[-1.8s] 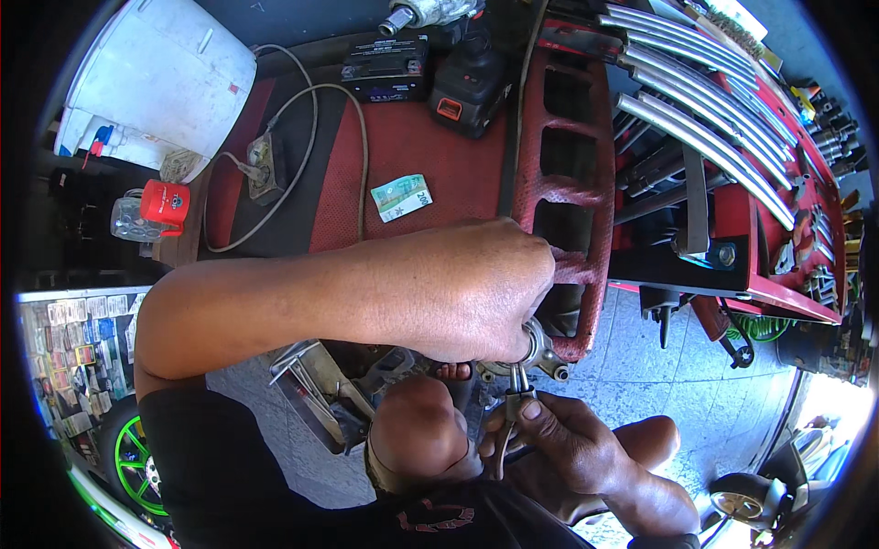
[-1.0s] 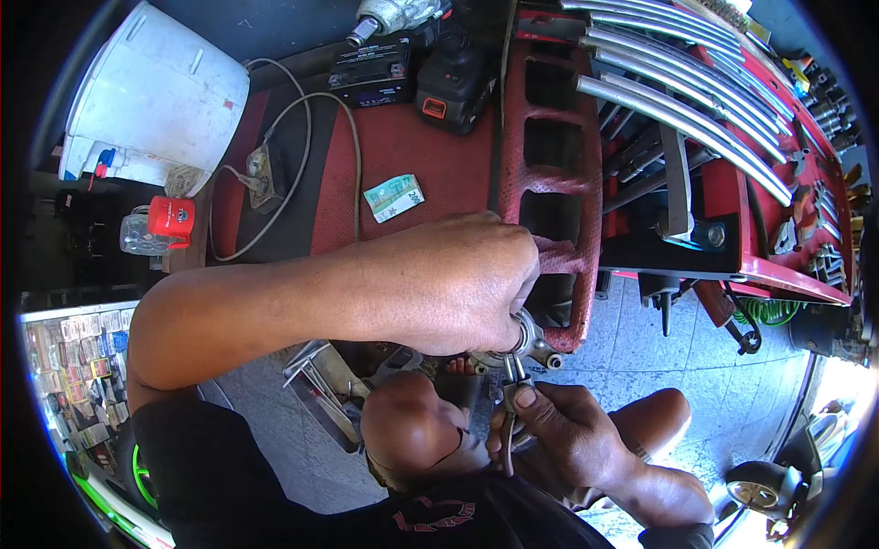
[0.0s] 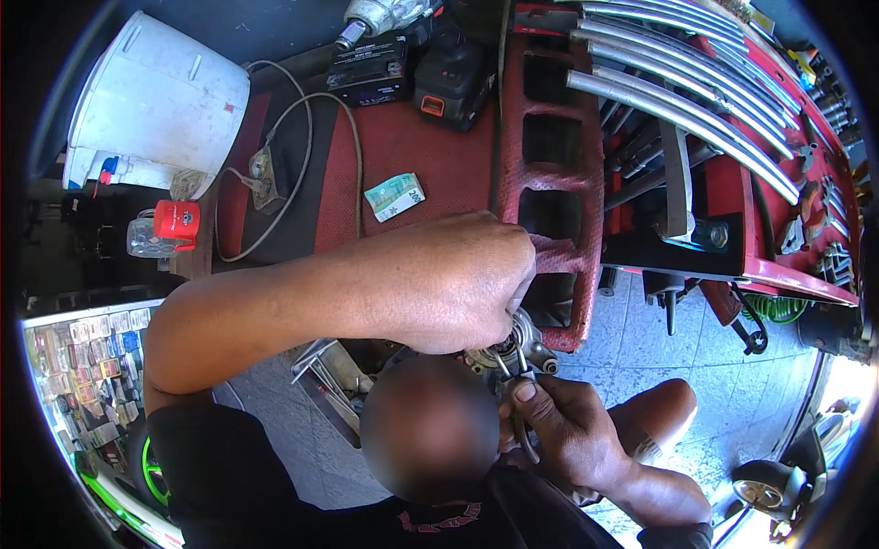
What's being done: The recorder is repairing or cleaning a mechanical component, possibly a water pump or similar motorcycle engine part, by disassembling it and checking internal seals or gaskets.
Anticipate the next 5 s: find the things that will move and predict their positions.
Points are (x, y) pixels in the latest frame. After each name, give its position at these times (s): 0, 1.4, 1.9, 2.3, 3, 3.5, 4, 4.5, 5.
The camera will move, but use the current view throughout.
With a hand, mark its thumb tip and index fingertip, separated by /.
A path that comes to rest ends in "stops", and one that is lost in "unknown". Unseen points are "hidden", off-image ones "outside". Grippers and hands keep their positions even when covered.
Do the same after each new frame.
silver metal water pump housing: (514, 343) (519, 368) (538, 396) (503, 413) (511, 418) (495, 404) (501, 423) (505, 402) (517, 379)
dark-handled bent-tip snap ring pliers: (518, 391) (600, 356) (615, 398) (559, 408) (583, 411) (559, 427) (561, 413) (563, 398) (595, 375)
left hand: (489, 318)/(480, 308) (502, 340)/(512, 309) (495, 471)/(491, 391) (445, 396)/(537, 328) (486, 445)/(509, 320) (456, 420)/(499, 322) (410, 471)/(523, 347) (441, 444)/(526, 318) (465, 417)/(497, 313)
right hand: (522, 384)/(503, 415) (553, 397)/(564, 358) (571, 437)/(585, 408) (531, 436)/(548, 415) (548, 446)/(565, 425) (535, 450)/(555, 430) (534, 447)/(549, 423) (538, 436)/(552, 408) (555, 410)/(566, 364)

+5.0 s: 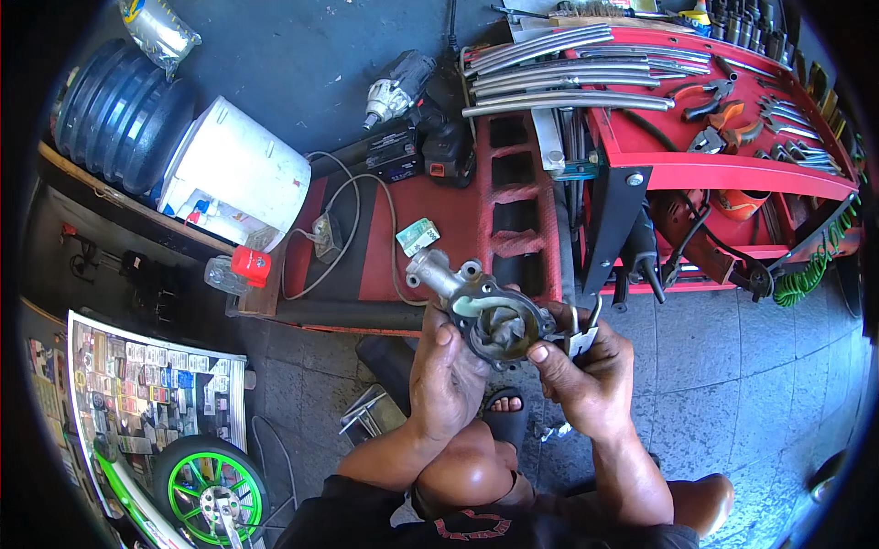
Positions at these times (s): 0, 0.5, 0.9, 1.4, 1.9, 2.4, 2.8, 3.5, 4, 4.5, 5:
silver metal water pump housing: (486, 316) (469, 329) (469, 340) (462, 338) (445, 341) (455, 343) (455, 345) (475, 336) (501, 357) (557, 380) (531, 382)
dark-handled bent-tip snap ring pliers: (581, 339) (564, 348) (515, 380) (529, 367) (760, 287) (749, 64) (677, 72) (684, 90) stops
orange and black Camel pliers: (721, 133) (721, 133) (721, 133) (721, 133) (721, 133) (721, 133) (721, 133) (723, 128) (727, 128) (762, 184) (603, 349)
left hand: (432, 321)/(468, 269) (395, 329)/(495, 287) (409, 361)/(497, 305) (396, 362)/(485, 302) (374, 335)/(439, 295) (397, 338)/(465, 301) (390, 341)/(463, 302) (412, 329)/(496, 305) (451, 351)/(531, 329) (576, 411)/(602, 374) (520, 387)/(568, 363)
right hand: (530, 351)/(538, 315) (514, 357)/(530, 320) (504, 386)/(502, 339) (498, 377)/(516, 343) (725, 261)/(701, 254) (728, 25)/(734, 53) (663, 56)/(669, 72) (748, 119)/(729, 102) (741, 99)/(726, 89) (811, 187)/(801, 164) (710, 123)/(707, 119)

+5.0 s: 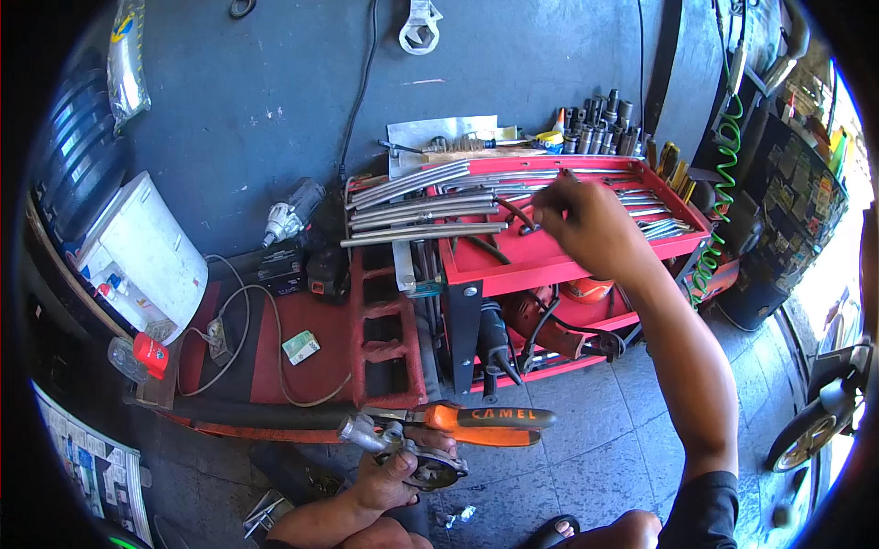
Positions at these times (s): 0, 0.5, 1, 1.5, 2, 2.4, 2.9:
silver metal water pump housing: (409, 456) (393, 460) (403, 460) (423, 465) (430, 480) (422, 533) (373, 547)
orange and black Camel pliers: (464, 423) (442, 430) (452, 429) (475, 465) (453, 477) (437, 515) (393, 532)
left hand: (399, 459)/(439, 439) (381, 465)/(420, 443) (393, 462)/(431, 445) (441, 489)/(463, 470) (444, 473)/(448, 478) (417, 518)/(427, 516) (377, 533)/(388, 531)
right hand: (536, 236)/(537, 232) (524, 222)/(534, 223) (508, 240)/(519, 241) (607, 308)/(604, 296) (526, 475)/(519, 467) (454, 532)/(438, 527) (475, 481)/(471, 476)

